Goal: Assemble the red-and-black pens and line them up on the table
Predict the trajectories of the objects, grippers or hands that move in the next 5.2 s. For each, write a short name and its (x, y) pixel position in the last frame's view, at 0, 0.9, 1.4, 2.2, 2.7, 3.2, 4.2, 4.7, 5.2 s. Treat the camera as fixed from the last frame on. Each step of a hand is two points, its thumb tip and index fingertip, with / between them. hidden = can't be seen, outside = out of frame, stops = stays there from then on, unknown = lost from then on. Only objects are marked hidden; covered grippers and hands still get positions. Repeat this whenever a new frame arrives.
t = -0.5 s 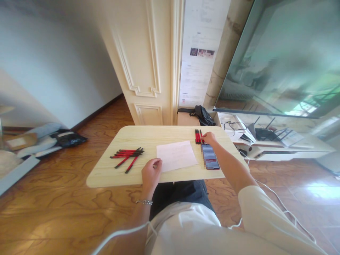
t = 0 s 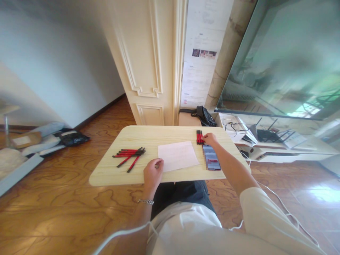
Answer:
red-and-black pen: hidden hidden hidden (159, 166) (178, 163) (177, 164) (179, 165) (177, 169) (178, 169)
black pen grip section: hidden hidden hidden (155, 154) (175, 153) (175, 156) (175, 153) (176, 152) hidden
left hand: (163, 162)/(162, 160) (145, 166)/(146, 163) (130, 159)/(131, 159) (160, 162)/(159, 161) (173, 164)/(174, 162) (172, 166)/(174, 165) (173, 166)/(174, 165) (177, 163)/(181, 165) (181, 166)/(181, 173)
right hand: (202, 139)/(203, 139) (182, 153)/(182, 155) (179, 157)/(180, 159) (174, 164)/(173, 161) (177, 161)/(177, 158) (179, 159)/(179, 158) (173, 155)/(178, 154) (178, 154)/(175, 157) (178, 154)/(176, 159)

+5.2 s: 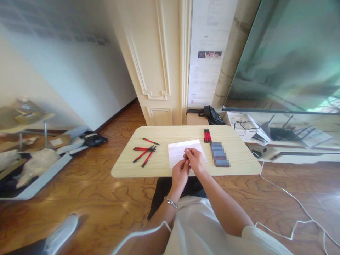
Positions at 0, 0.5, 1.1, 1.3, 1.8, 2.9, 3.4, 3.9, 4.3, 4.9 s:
red-and-black pen: (187, 163) (189, 169) (189, 170) (189, 171) (189, 171) (189, 173) (188, 177) (178, 178) (178, 178) (185, 178)
black pen grip section: hidden hidden hidden (189, 155) hidden (190, 153) (195, 139) (179, 150) (178, 152) (184, 152)
thin pen ink refill: hidden hidden hidden hidden hidden hidden (190, 161) (178, 160) (177, 160) (181, 161)
left hand: (189, 160)/(190, 167) (191, 163)/(193, 167) (190, 164)/(193, 166) (190, 164)/(193, 166) (190, 164)/(193, 166) (191, 165)/(192, 163) (192, 167)/(192, 164) (181, 168)/(181, 164) (180, 167)/(180, 163) (187, 168)/(188, 165)
right hand: (187, 150)/(185, 154) (188, 152)/(187, 154) (190, 153)/(188, 153) (191, 152)/(187, 154) (188, 154)/(187, 154) (191, 153)/(189, 151) (196, 138)/(194, 138) (179, 152)/(180, 152) (178, 152)/(180, 153) (186, 161)/(186, 159)

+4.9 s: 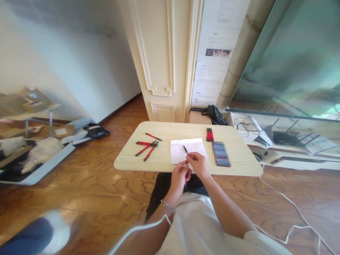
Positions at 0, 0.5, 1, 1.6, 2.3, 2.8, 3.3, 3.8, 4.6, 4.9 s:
red-and-black pen: (186, 174) (185, 174) (185, 175) (184, 175) (186, 175) (184, 173) (186, 170) (188, 172) (187, 167) (188, 163)
thin pen ink refill: (183, 158) (185, 159) (186, 160) (184, 159) (193, 146) (190, 151) stops
right hand: (188, 158)/(188, 156) (187, 155)/(187, 153) (190, 143)/(189, 142) (190, 149)/(188, 151) (193, 143)/(193, 147) (191, 147)/(191, 149) (190, 158)/(186, 159) (193, 155)/(191, 154) (193, 153)/(192, 154) (191, 166)/(191, 166)

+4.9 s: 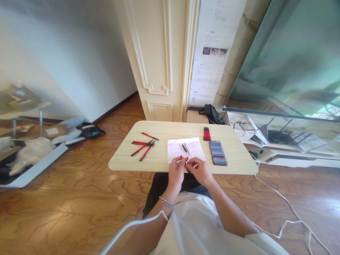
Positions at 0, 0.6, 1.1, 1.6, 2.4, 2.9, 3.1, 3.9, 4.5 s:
red-and-black pen: (184, 162) (193, 150) (193, 151) (193, 151) (192, 149) (192, 150) (183, 156) (175, 152) (178, 153)
left hand: (184, 159)/(184, 159) (183, 160)/(183, 159) (180, 158)/(179, 157) (176, 154)/(176, 152) (180, 157)/(181, 157) (180, 156)/(181, 155) (182, 154)/(184, 153) (178, 150)/(180, 148) (180, 152)/(182, 149)
right hand: (188, 165)/(188, 165) (194, 149)/(194, 150) (198, 151)/(196, 154) (201, 152)/(199, 154) (193, 152)/(195, 155) (194, 152)/(192, 157) (187, 159)/(185, 162) (191, 146)/(190, 147) (191, 150)/(190, 149)

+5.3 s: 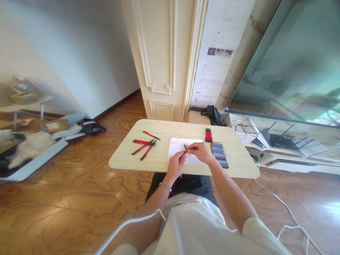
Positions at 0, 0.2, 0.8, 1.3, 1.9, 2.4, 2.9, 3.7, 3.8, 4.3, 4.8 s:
thin pen ink refill: (189, 152) (189, 152) (189, 152) (191, 151) (191, 140) (186, 144) (185, 146) (185, 143) stops
right hand: (188, 151)/(187, 150) (187, 152)/(186, 150) (188, 145)/(191, 148) (190, 147)/(190, 146) (194, 133)/(193, 132) (187, 141)/(186, 140) (186, 145)/(186, 146) (189, 148)/(188, 149) (188, 148)/(188, 149) (190, 146)/(189, 146) (191, 135)/(190, 134)

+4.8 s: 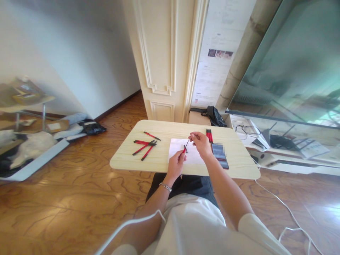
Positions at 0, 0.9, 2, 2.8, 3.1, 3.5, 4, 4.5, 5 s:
red-and-black pen: (182, 155) (182, 155) (182, 155) (183, 155) (183, 155) (183, 156) (183, 155) (184, 154) (189, 157)
black pen grip section: (186, 149) (186, 149) (186, 148) (193, 135) (194, 133) (193, 134) (190, 140) (188, 145) (192, 146)
left hand: (184, 154)/(186, 152) (185, 155)/(186, 152) (184, 155)/(186, 152) (185, 155)/(186, 152) (185, 155)/(187, 153) (185, 155)/(187, 153) (185, 155)/(187, 153) (185, 155)/(188, 154) (189, 156)/(193, 160)
right hand: (192, 135)/(191, 135) (192, 135)/(192, 135) (187, 144)/(186, 144) (193, 138)/(193, 132) (194, 134)/(195, 129) (194, 135)/(195, 129) (191, 140)/(192, 134) (189, 145)/(189, 140) (195, 141)/(193, 140)

